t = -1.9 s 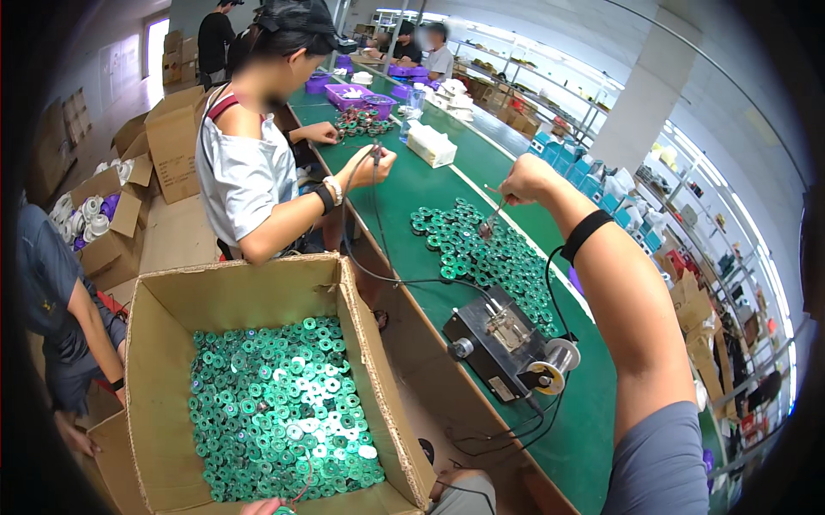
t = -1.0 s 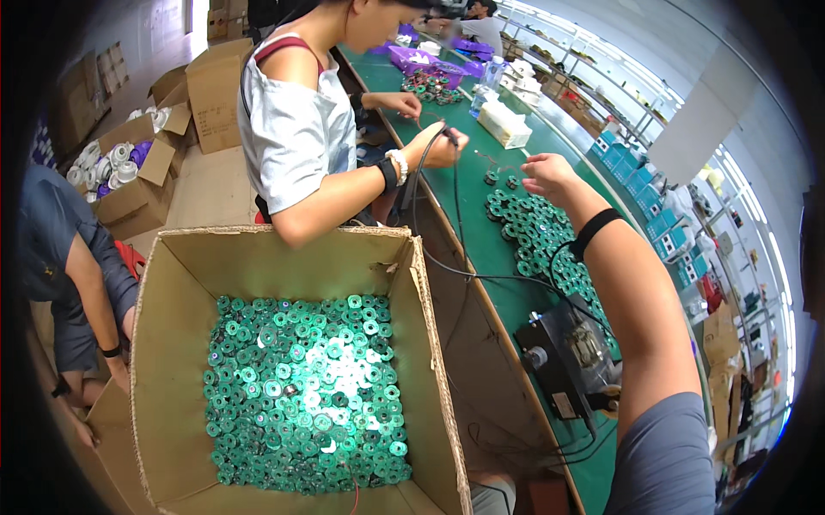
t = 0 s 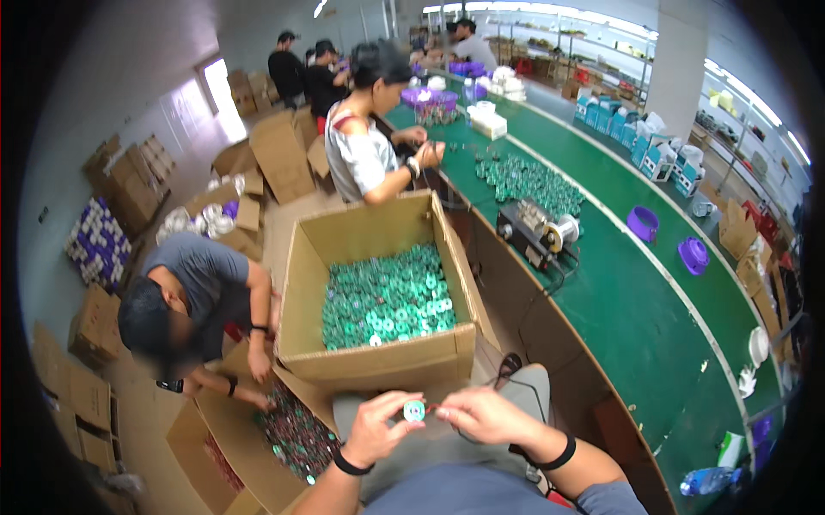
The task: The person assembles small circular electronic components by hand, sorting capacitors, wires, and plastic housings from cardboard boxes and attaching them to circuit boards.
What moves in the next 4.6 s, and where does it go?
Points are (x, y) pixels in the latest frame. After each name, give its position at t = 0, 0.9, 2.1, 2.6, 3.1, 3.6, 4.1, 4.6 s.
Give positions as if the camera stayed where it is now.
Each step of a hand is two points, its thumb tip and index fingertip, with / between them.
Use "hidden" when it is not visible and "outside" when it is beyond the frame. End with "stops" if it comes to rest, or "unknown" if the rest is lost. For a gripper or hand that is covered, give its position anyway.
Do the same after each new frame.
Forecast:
round green circuit board with metal bearing: (414, 411) (356, 408) (315, 363) (346, 412) (421, 433) (476, 413) (481, 386) (475, 389)
thin red wire with white connector: (433, 408) (400, 402) (347, 387) (393, 412) (464, 428) (491, 410) (495, 385) (493, 391)
left hand: (424, 425)/(419, 399) (366, 415)/(363, 395) (328, 367)/(315, 353) (367, 422)/(343, 398) (439, 443)/(424, 417) (486, 422)/(480, 397) (492, 394)/(486, 376) (482, 397)/(478, 378)
right hand: (441, 414)/(444, 414) (550, 387)/(545, 388) (536, 487)/(529, 497) (546, 410)/(540, 417) (591, 324)/(581, 314) (498, 411)/(491, 419) (503, 389)/(501, 397) (504, 394)/(499, 403)

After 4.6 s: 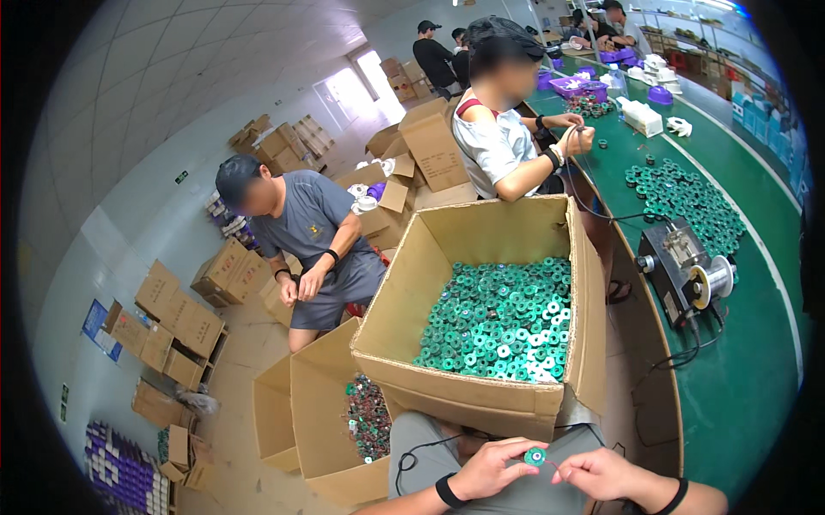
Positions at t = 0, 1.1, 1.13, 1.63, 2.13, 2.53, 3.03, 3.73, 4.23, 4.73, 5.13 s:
round green circuit board with metal bearing: (535, 456) (524, 465) (523, 464) (529, 472) (525, 470) (528, 474) stops
left hand: (537, 468)/(545, 444) (527, 479)/(534, 455) (526, 479)/(533, 454) (531, 485)/(538, 462) (528, 483)/(534, 459) (530, 486)/(537, 461) stops

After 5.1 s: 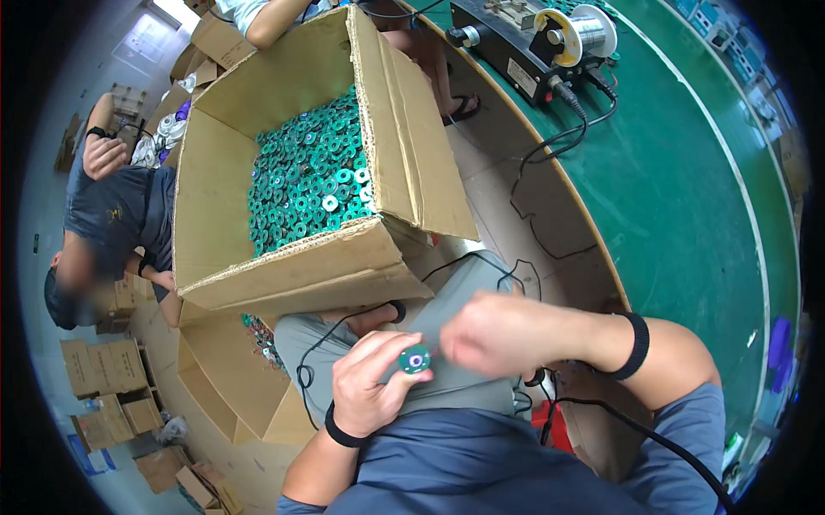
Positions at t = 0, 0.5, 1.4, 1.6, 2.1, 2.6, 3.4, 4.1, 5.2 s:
round green circuit board with metal bearing: (415, 359) (414, 362) (407, 355) (412, 356) (421, 361) (411, 361) (396, 356) (196, 120) hidden
left hand: (429, 369)/(418, 338) (428, 367)/(416, 336) (423, 362)/(408, 331) (428, 366)/(415, 334) (435, 373)/(421, 339) (432, 371)/(416, 339) (416, 368)/(399, 334) (210, 142)/(212, 105) (268, 107)/(262, 86)
right hand: (453, 365)/(455, 374) (455, 369)/(457, 377) (442, 355)/(440, 363) (452, 351)/(449, 360) (458, 364)/(454, 377) (455, 354)/(449, 371) (470, 338)/(481, 342) (471, 333)/(479, 336) (470, 327)/(475, 328)

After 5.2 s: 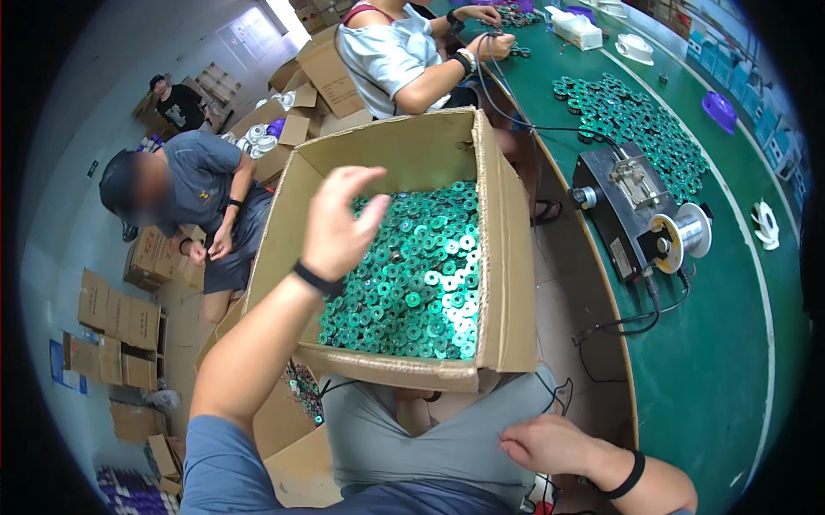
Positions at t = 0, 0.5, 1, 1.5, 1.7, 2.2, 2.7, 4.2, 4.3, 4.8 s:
left hand: (383, 209)/(379, 183) outside/(436, 501) (270, 438)/(269, 435) (251, 401)/(237, 395) (289, 414)/(282, 405) (295, 406)/(291, 399) (317, 402)/(314, 399) (363, 394)/(364, 395) (360, 395)/(362, 396) (297, 393)/(290, 385)
right hand: (508, 446)/(510, 446) (459, 504)/(463, 507) (450, 442)/(439, 427) (495, 439)/(491, 421) (508, 425)/(502, 404) (613, 401)/(627, 374) (680, 345)/(692, 317) (614, 263)/(623, 248) (617, 262)/(626, 247) (704, 347)/(712, 336)

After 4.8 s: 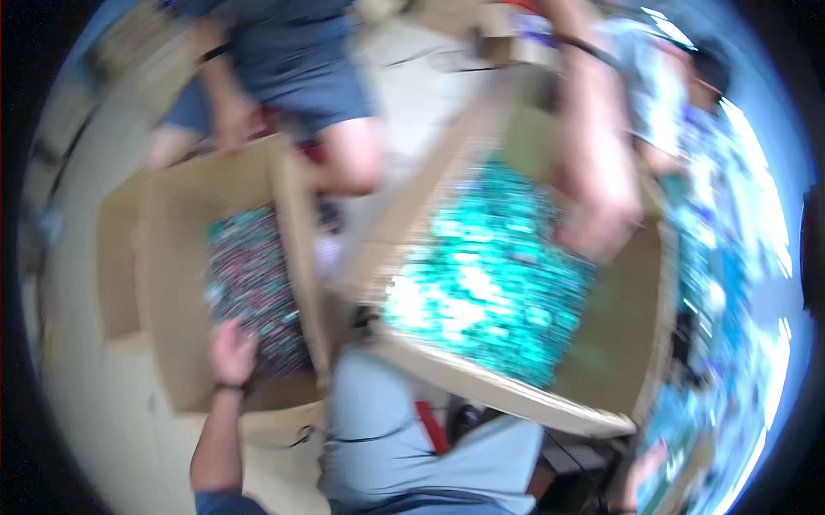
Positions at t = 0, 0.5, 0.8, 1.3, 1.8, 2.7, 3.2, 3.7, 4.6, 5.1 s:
round green circuit board with red lead: hidden (286, 395) (518, 357) (549, 294) (531, 290) (530, 293) (506, 307) (518, 303) (517, 303) (524, 308)
thin loose lead wire: hidden (706, 354) (706, 354) (706, 354) (708, 361) (726, 321) (708, 225) (683, 194) stops
small round copper coil component: hidden (728, 305) (728, 305) (728, 305) (728, 305) (728, 305) hidden hidden (711, 299) (703, 238)
left hand: (247, 336)/(239, 321) (296, 415)/(275, 370) (514, 378)/(513, 335) (555, 306)/(550, 267) (532, 302)/(532, 266) (530, 305)/(532, 269) (501, 319)/(510, 282) (514, 318)/(522, 285) (513, 312)/(522, 278) (518, 315)/(530, 282)
right hand: (646, 430)/(650, 426) (644, 439)/(646, 433) (672, 439)/(677, 430) (700, 380)/(700, 377) (696, 356)/(698, 356) (719, 325)/(714, 325) (701, 231)/(695, 235) (714, 272)/(712, 273) (709, 293)/(707, 291) (709, 235)/(709, 231)

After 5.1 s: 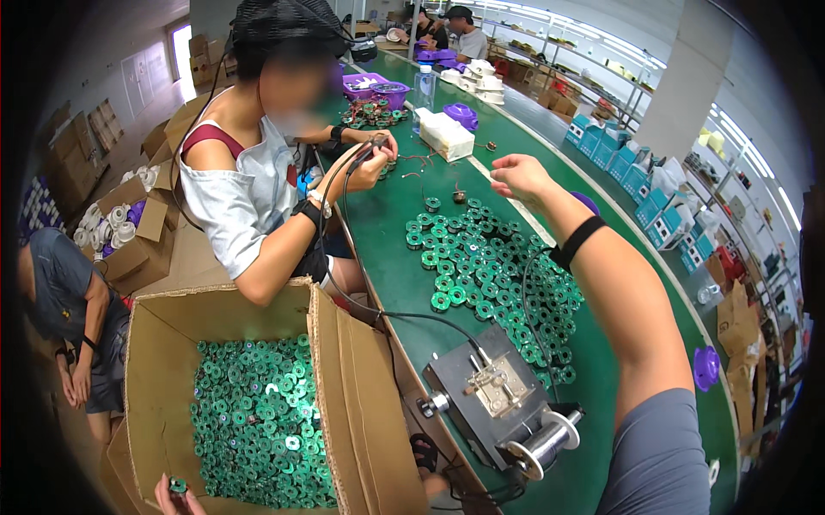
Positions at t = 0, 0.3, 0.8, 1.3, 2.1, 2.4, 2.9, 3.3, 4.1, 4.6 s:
round green circuit board with red lead: (178, 487) (184, 484) outside outside outside outside outside outside outside outside
left hand: (182, 490)/(164, 474) (187, 486)/(165, 465) outside outside outside outside outside outside outside outside
right hand: (492, 175)/(492, 169) (619, 201)/(612, 194) unknown

